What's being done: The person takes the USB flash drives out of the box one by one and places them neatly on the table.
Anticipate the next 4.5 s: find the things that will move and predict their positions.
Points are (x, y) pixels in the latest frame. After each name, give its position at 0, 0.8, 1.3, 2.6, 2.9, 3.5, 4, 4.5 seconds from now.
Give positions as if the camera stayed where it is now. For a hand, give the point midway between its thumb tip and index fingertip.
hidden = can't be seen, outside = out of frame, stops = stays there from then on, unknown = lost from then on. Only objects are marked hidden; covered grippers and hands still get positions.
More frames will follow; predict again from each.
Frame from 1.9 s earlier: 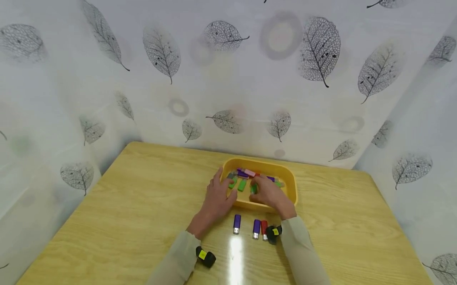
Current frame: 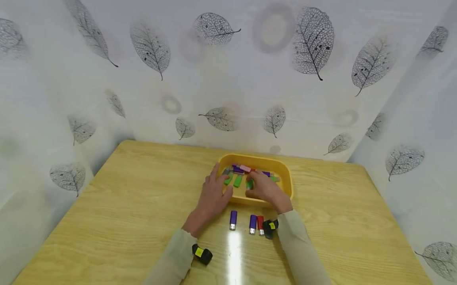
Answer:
green USB flash drive: (251, 184) (254, 183) (254, 184) (261, 186) (263, 186) (267, 197) stops
right hand: (245, 188) (249, 188) (250, 188) (257, 190) (259, 189) (261, 201) stops

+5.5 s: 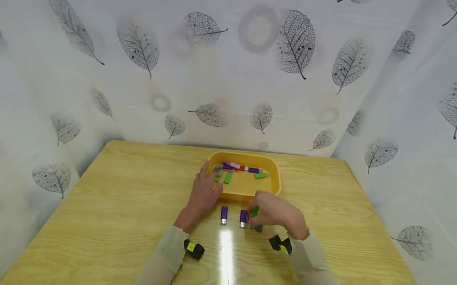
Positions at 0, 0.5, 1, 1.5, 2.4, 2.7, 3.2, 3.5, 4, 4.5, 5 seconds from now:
green USB flash drive: (255, 211) (263, 215) hidden hidden hidden hidden hidden hidden (270, 222) stops
right hand: (249, 221) (261, 222) (264, 223) (261, 222) (262, 222) (263, 223) (261, 221) (260, 217) (257, 210) (257, 207) (257, 205)

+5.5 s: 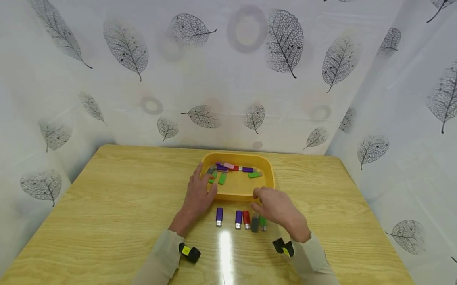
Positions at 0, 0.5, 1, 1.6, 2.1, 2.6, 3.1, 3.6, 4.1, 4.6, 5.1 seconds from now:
right hand: (253, 204) (253, 204) (253, 203) (253, 201) (251, 193) (250, 187) (251, 180) (247, 184) (246, 187) (244, 185) (244, 183)

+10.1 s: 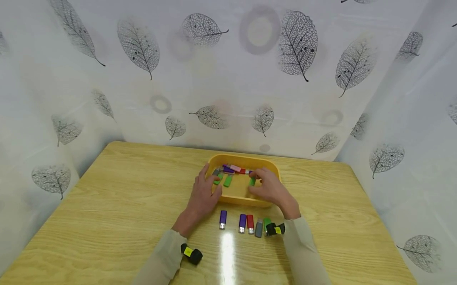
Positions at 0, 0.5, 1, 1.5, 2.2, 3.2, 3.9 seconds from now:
green USB flash drive: (253, 182) (248, 193) (243, 195) (246, 199) (225, 219) (218, 220) (215, 221)
right hand: (249, 184) (243, 195) (240, 198) (239, 202) (221, 224) (212, 225) (211, 223)

